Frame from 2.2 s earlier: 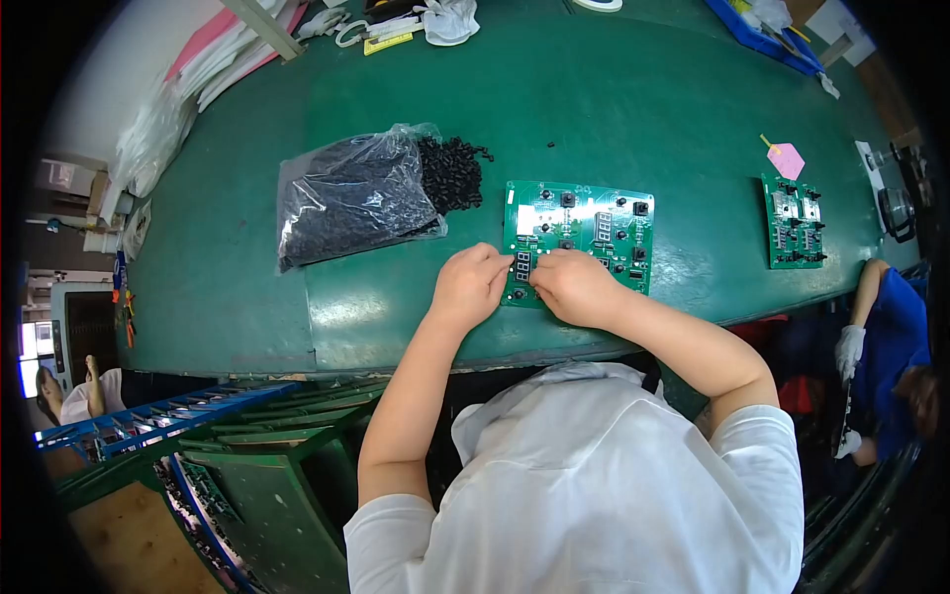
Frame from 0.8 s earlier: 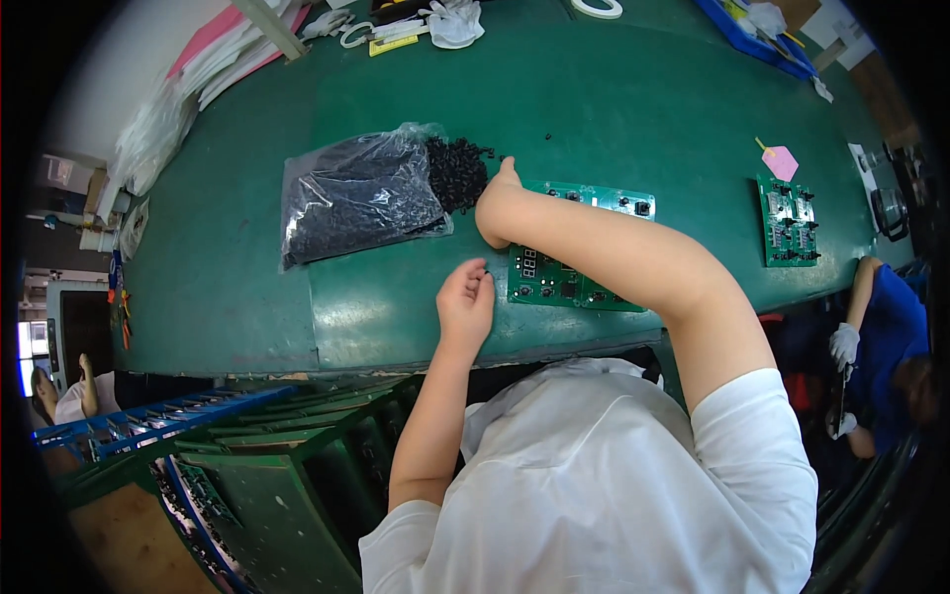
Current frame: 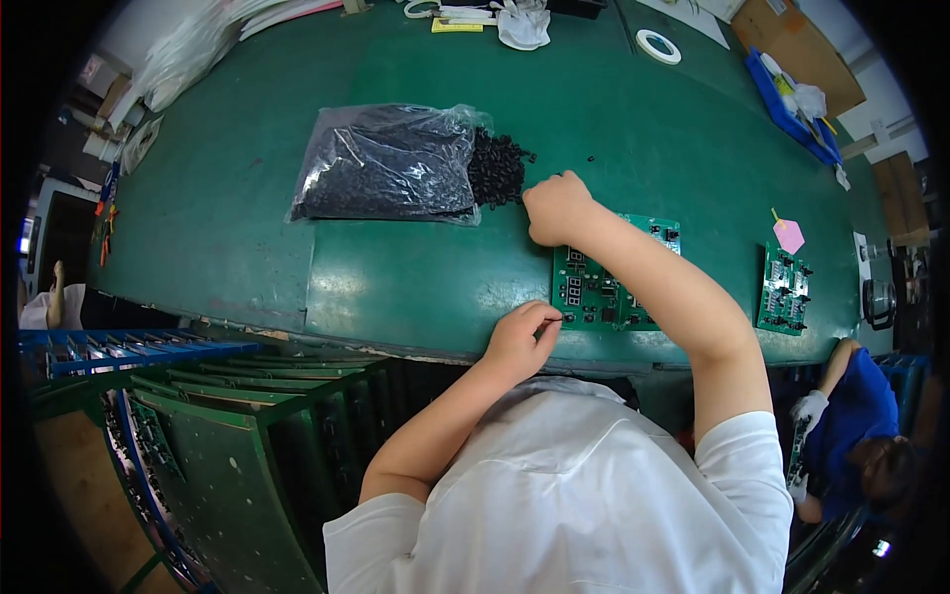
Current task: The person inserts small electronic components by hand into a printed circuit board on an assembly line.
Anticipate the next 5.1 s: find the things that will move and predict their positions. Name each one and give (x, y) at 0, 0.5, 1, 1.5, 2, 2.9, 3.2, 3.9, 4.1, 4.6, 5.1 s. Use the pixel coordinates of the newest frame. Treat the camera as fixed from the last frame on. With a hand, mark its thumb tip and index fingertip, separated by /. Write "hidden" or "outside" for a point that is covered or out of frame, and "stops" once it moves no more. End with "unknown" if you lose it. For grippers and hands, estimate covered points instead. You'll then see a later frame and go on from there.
small black component: (591, 157) (591, 157) (591, 157) (591, 157) (591, 157) (582, 152) (579, 151) (601, 237) hidden hidden hidden
small black component: hidden (563, 176) (563, 176) (563, 176) (563, 176) (582, 229) (587, 247) hidden hidden hidden hidden
left hand: (554, 323)/(555, 317) (529, 289)/(528, 283) (553, 275)/(554, 270) (552, 277)/(553, 272) (536, 209)/(535, 209) (547, 173)/(545, 171) (577, 252)/(580, 245) (580, 283)/(574, 281) (578, 280)/(577, 277) (576, 280)/(575, 278) (518, 161)/(510, 157)
right hand: (543, 221)/(544, 214) (531, 245)/(532, 238) (633, 242)/(640, 247) (606, 277)/(606, 270) (594, 281)/(594, 276) (602, 201)/(602, 198) (585, 174)/(578, 169) (599, 245)/(597, 240) (591, 250)/(592, 247) (590, 245)/(591, 245) (577, 177)/(571, 175)

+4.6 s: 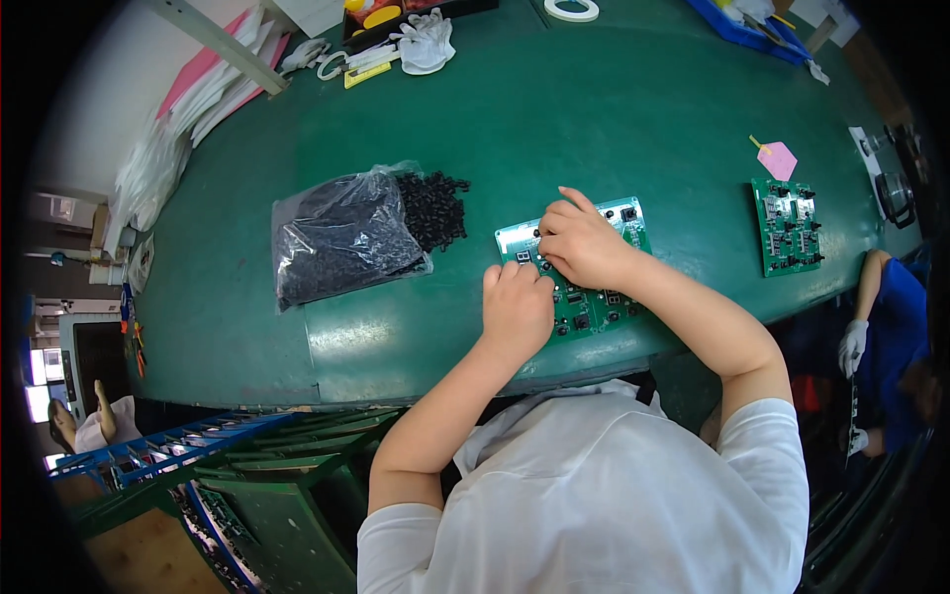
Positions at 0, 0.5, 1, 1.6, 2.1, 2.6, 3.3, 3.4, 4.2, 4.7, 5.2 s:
left hand: (546, 293)/(544, 293) (462, 188)/(454, 187) (510, 243)/(507, 239) (537, 255)/(535, 252) (535, 259)/(531, 257) (505, 271)/(498, 258) (521, 213)/(510, 203) (527, 220)/(518, 221) (442, 175)/(441, 176) (462, 178)/(459, 177) (531, 156)/(533, 154)
right hand: (549, 254)/(551, 253) (513, 190)/(509, 190) (477, 175)/(471, 170) (494, 167)/(496, 172) (532, 188)/(529, 189) (535, 223)/(531, 221) (566, 188)/(555, 183) (598, 186)/(587, 181) (601, 203)/(596, 202) (602, 201)/(604, 199) (584, 188)/(579, 167)

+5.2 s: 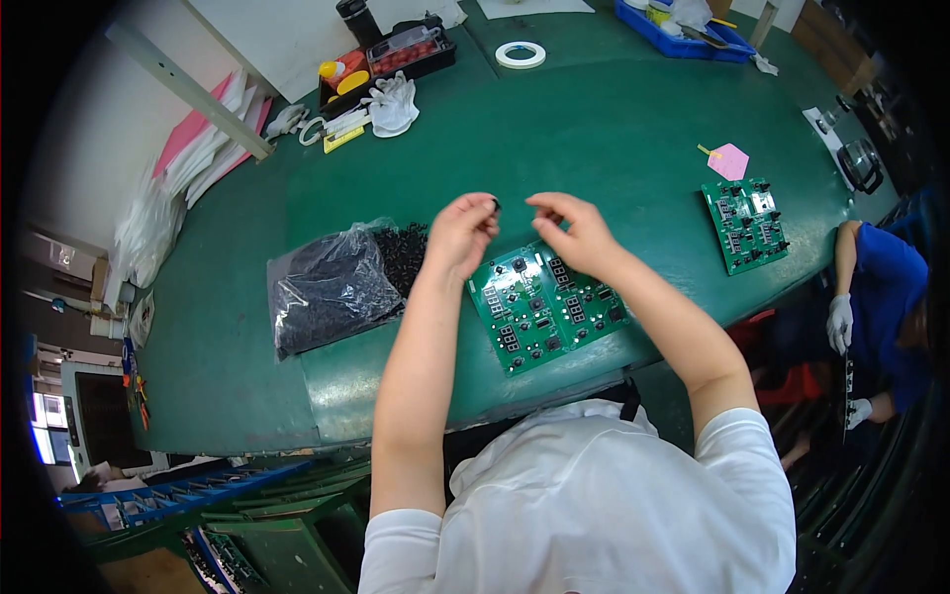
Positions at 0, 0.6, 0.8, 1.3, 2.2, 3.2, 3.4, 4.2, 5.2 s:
small black component: (496, 203) (547, 222) (535, 223) (532, 238) (566, 241) hidden hidden hidden hidden
left hand: (488, 201)/(490, 199) (544, 219)/(542, 217) (532, 224)/(529, 222) (528, 240)/(529, 234) (565, 248)/(568, 239) (568, 260)/(566, 260) (560, 244)/(561, 242) (562, 256)/(558, 255) (444, 270)/(433, 276)
right hand: (537, 222)/(530, 204) (565, 232)/(564, 224) (599, 231)/(598, 227) (582, 262)/(580, 261) (572, 230)/(573, 234) (598, 274)/(597, 270) (593, 286)/(593, 282) (591, 281)/(590, 277) (465, 217)/(462, 215)

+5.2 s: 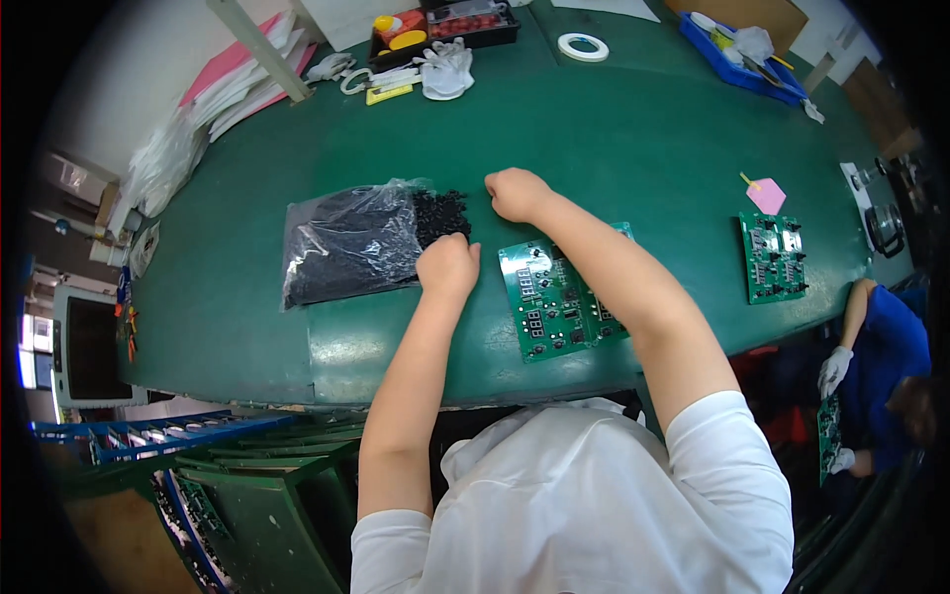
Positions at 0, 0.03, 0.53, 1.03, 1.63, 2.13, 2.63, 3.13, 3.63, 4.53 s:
small black component: (488, 190) (498, 190) (659, 262) hidden hidden hidden hidden hidden hidden hidden
left hand: (473, 247)/(460, 251) (471, 247)/(459, 251) (479, 250)/(480, 245) (584, 294)/(584, 290) (578, 302)/(575, 300) (443, 248)/(440, 236) (443, 244)/(443, 239) (457, 250)/(454, 242) (457, 267)/(455, 265) (457, 280)/(455, 274)
right hand: (503, 197)/(500, 195) (507, 197)/(505, 195) (652, 267)/(651, 260) (623, 286)/(623, 282) (608, 289)/(610, 290) (584, 290)/(589, 288) (675, 294)/(676, 296) (681, 298)/(681, 299) (682, 299)/(682, 300) (677, 293)/(678, 294)

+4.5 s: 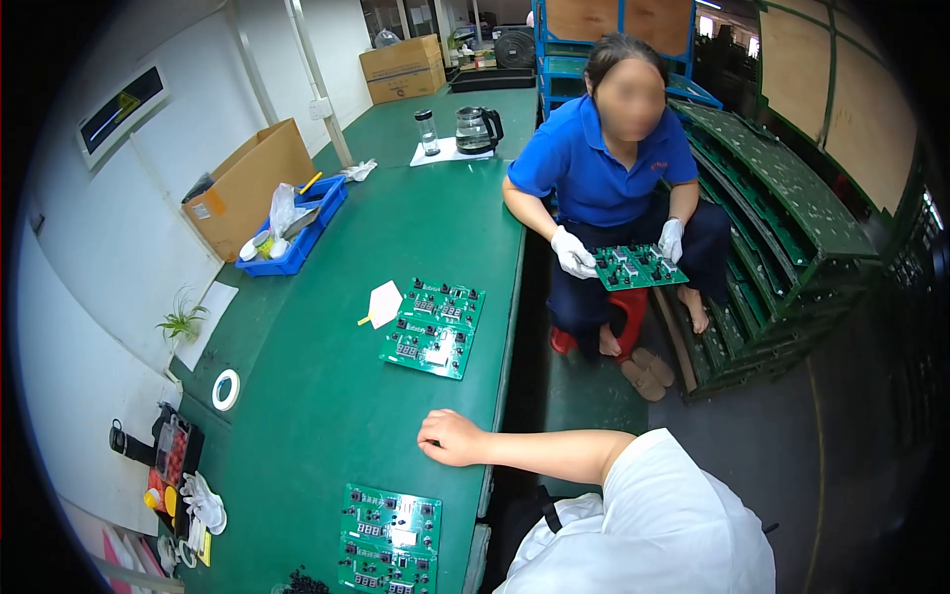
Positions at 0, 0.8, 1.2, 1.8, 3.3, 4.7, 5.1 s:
left hand: outside outside (369, 584)/(375, 593) (366, 589)/(362, 585) (409, 542)/(408, 542) outside (422, 540)/(418, 541)
right hand: (424, 447)/(426, 445) (422, 447)/(425, 447) (373, 451)/(374, 450) (308, 554)/(305, 552) (424, 527)/(420, 523) (425, 540)/(423, 539) (421, 487)/(423, 486)

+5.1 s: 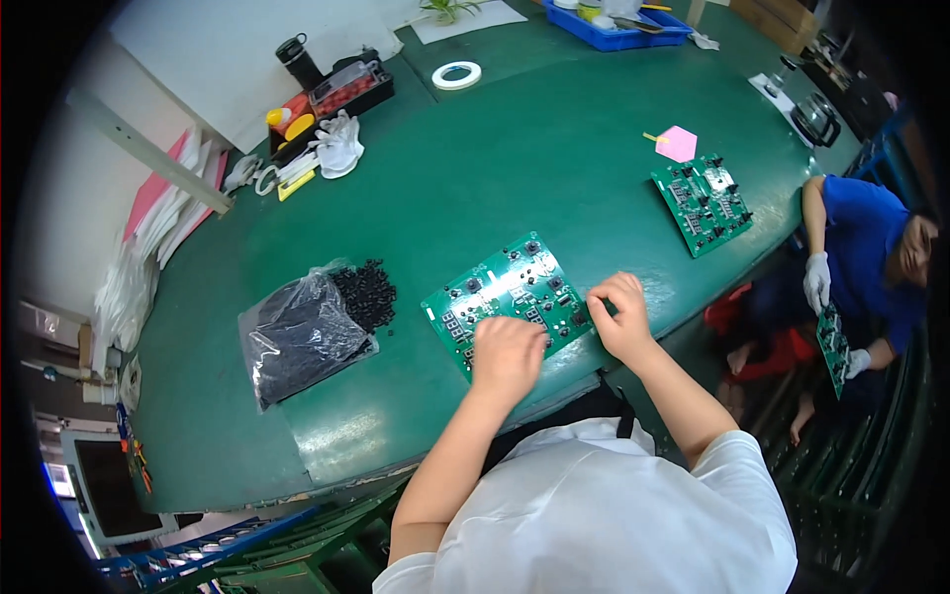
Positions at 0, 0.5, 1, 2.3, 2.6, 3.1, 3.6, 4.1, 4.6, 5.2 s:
left hand: (542, 339)/(537, 337) (563, 330)/(555, 335) (569, 317)/(564, 293) (497, 374)/(494, 358) (487, 372)/(484, 362) (447, 387)/(434, 375) (447, 392)/(424, 376) (452, 390)/(423, 373) (475, 395)/(472, 391) (478, 396)/(476, 392)
right hand: (593, 299)/(595, 300) (584, 293)/(587, 293) (412, 279)/(405, 275) (563, 330)/(561, 326) (558, 330)/(558, 329) (701, 253)/(737, 219) (737, 380)/(796, 381) (805, 338)/(867, 292) (641, 315)/(643, 299) (591, 309)/(590, 301)

